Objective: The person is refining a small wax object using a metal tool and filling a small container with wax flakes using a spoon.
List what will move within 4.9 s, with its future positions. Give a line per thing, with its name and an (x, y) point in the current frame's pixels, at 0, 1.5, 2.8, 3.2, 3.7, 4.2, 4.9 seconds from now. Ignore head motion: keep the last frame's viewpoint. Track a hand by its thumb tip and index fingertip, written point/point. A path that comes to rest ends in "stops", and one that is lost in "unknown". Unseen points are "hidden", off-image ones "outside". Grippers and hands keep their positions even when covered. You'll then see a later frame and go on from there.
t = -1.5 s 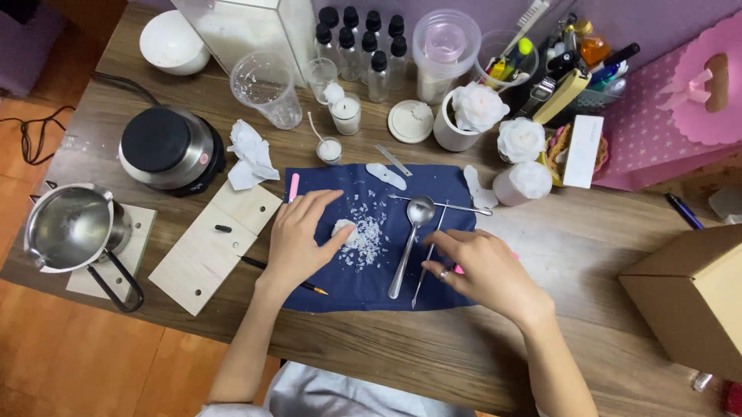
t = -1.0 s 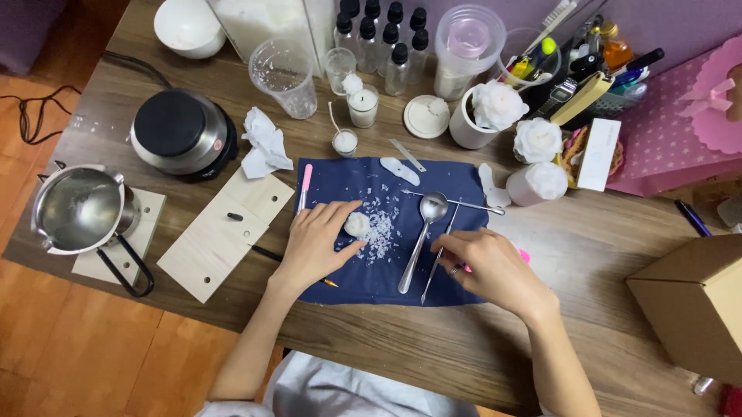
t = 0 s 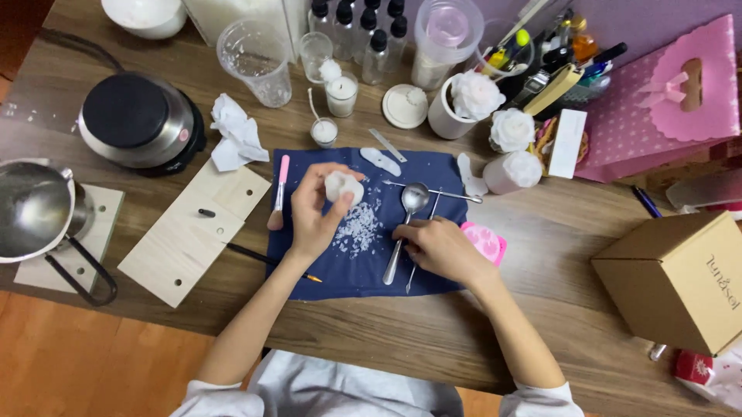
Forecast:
small white wax candle: (343, 186) (353, 191) (339, 199) (343, 199) (344, 196) (339, 207) hidden
metal spoon: (403, 229) (460, 188) (425, 211) (431, 206) (465, 192) (460, 198) (396, 216)
left hand: (355, 189)/(349, 169) (374, 206)/(362, 165) (363, 200)/(340, 180) (367, 203)/(347, 181) (360, 201)/(354, 178) (358, 212)/(356, 181) (344, 196)/(355, 174)
right hand: (409, 251)/(397, 238) (469, 181)/(467, 181) (419, 216)/(426, 220) (427, 209)/(434, 211) (472, 191)/(477, 193) (466, 197)/(471, 198) (435, 226)/(436, 204)

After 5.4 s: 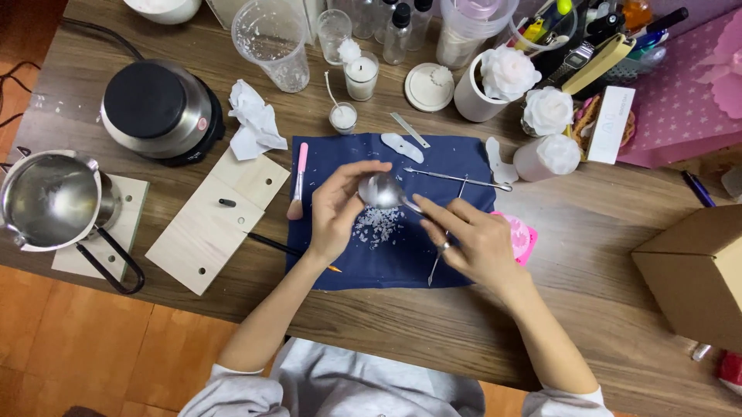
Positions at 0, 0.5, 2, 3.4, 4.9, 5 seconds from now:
metal spoon: (421, 210) (429, 205) (440, 209) (437, 208) stops
left hand: (369, 186)/(380, 164) (378, 187)/(383, 170) (379, 195)/(389, 178) (385, 199)/(394, 188) stops
right hand: (424, 221)/(416, 204) (435, 205)/(426, 198) (448, 209)/(441, 206) (443, 212)/(434, 208) (429, 210)/(419, 204) (431, 211)/(420, 204)

